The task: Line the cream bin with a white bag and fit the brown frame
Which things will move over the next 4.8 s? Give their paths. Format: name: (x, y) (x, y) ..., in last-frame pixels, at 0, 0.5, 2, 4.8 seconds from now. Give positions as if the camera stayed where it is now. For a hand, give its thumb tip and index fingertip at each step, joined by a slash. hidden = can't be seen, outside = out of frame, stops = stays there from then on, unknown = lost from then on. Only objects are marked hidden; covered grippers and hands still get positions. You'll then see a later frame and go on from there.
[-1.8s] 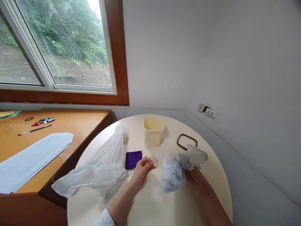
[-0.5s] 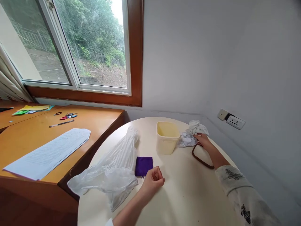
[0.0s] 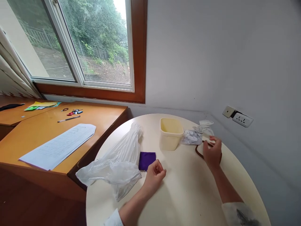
cream plastic bin: (171, 133) (171, 133) (173, 151) (174, 159)
purple cloth: (147, 161) (147, 161) (205, 169) hidden
left hand: (166, 170)/(160, 173) (160, 163)/(156, 169) (173, 163)/(169, 163) (165, 179)/(167, 181)
right hand: (205, 141)/(209, 139) (153, 171)/(148, 168) (206, 163)/(206, 161) unknown

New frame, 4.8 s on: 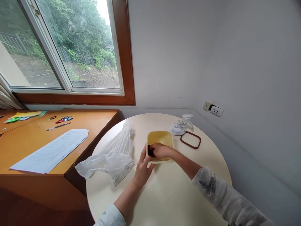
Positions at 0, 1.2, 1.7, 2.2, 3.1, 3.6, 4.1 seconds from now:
cream plastic bin: (160, 146) (163, 142) (164, 145) (170, 143) (164, 143) (165, 147) (164, 147)
purple cloth: hidden (152, 148) (155, 152) (162, 147) (152, 146) (157, 152) (163, 149)
left hand: (152, 160)/(154, 161) (160, 155)/(144, 143) (164, 161)/(149, 143) (164, 158)/(156, 143) (162, 155)/(147, 140) (162, 159)/(150, 141) (162, 158)/(149, 140)

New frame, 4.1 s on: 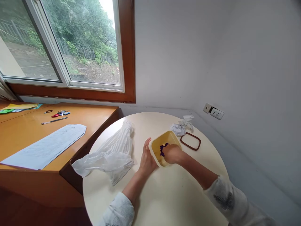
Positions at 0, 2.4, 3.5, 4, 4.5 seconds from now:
purple cloth: (163, 149) (161, 147) (154, 147) (157, 152) (161, 144)
right hand: (167, 158)/(166, 158) (162, 159)/(161, 156) (152, 150)/(151, 150) (157, 155)/(159, 162) (160, 156)/(159, 153)

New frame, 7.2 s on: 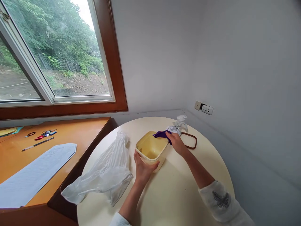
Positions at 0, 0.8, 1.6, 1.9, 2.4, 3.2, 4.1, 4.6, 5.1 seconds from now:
cream plastic bin: (152, 151) (152, 147) (147, 138) stops
purple cloth: (162, 135) (167, 158) (191, 159) (189, 164) (184, 170) (165, 119) (134, 137) (134, 153) (171, 130)
brown square frame: (188, 141) (188, 141) (189, 144) (181, 150) (168, 148) (153, 142) (152, 145) (153, 145) (155, 142)
left hand: (158, 160)/(139, 146) (155, 156)/(136, 143) (144, 155)/(135, 149) (149, 159)/(145, 154) (165, 146)/(155, 134) (144, 127)/(147, 121) (140, 129)/(148, 124) (143, 130)/(145, 128) (143, 133)/(143, 127)
right hand: (166, 131)/(162, 135) (167, 144)/(159, 147) (188, 151)/(189, 152) (183, 155)/(187, 160) (175, 163)/(179, 168) (172, 119)/(170, 115) (140, 144)/(134, 137) (144, 153)/(134, 160) (180, 122)/(176, 127)

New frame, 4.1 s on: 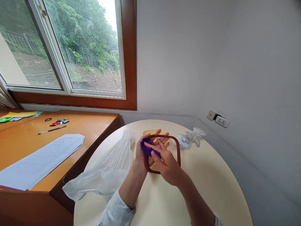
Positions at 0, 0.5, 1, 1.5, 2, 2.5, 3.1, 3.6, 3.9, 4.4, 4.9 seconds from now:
purple cloth: (148, 148) (147, 168) (192, 145) (175, 138) (184, 142) (164, 153) (192, 165) (203, 173) stops
brown square frame: (162, 154) (163, 155) (166, 152) (168, 159) (163, 147) (154, 141) (152, 139) (158, 142) (165, 156) (191, 161) (202, 174)
left hand: (151, 134)/(160, 130) (154, 136)/(157, 135) (154, 140)/(154, 132) (158, 137)/(160, 131) (148, 133)/(151, 128) (138, 134)/(138, 128) (135, 131)/(135, 124) (142, 129)/(144, 124) (158, 135)/(162, 131) (167, 139)/(170, 137) (169, 143)/(172, 141)
right hand: (151, 153)/(144, 143) (154, 165)/(142, 170) (199, 135)/(193, 139) (183, 132)/(177, 135) (193, 143)/(184, 139) (167, 164)/(163, 150) (196, 154)/(189, 150) (211, 173)/(210, 165) (192, 164)/(186, 154) (206, 168)/(204, 159) (214, 178)/(215, 174)

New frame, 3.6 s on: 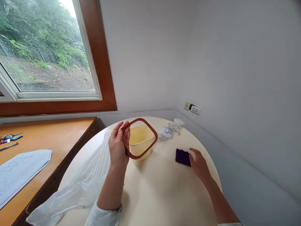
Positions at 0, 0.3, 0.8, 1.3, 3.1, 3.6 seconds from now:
empty white plastic bag: (85, 185) (85, 185) (85, 185) (85, 185) (101, 182) (88, 164)
brown square frame: (140, 138) (149, 150) (174, 148) (185, 157) (185, 161) (185, 161)
left hand: (122, 129)/(124, 123) (140, 131)/(143, 127) (149, 134)/(152, 131) (151, 136)/(154, 135) (108, 161)/(112, 151) (86, 150)/(95, 135)
right hand: (191, 154)/(190, 149) (174, 151)/(169, 144) (186, 151)/(184, 144) (193, 158)/(194, 155) (187, 163)/(192, 167) (184, 165)/(190, 170)

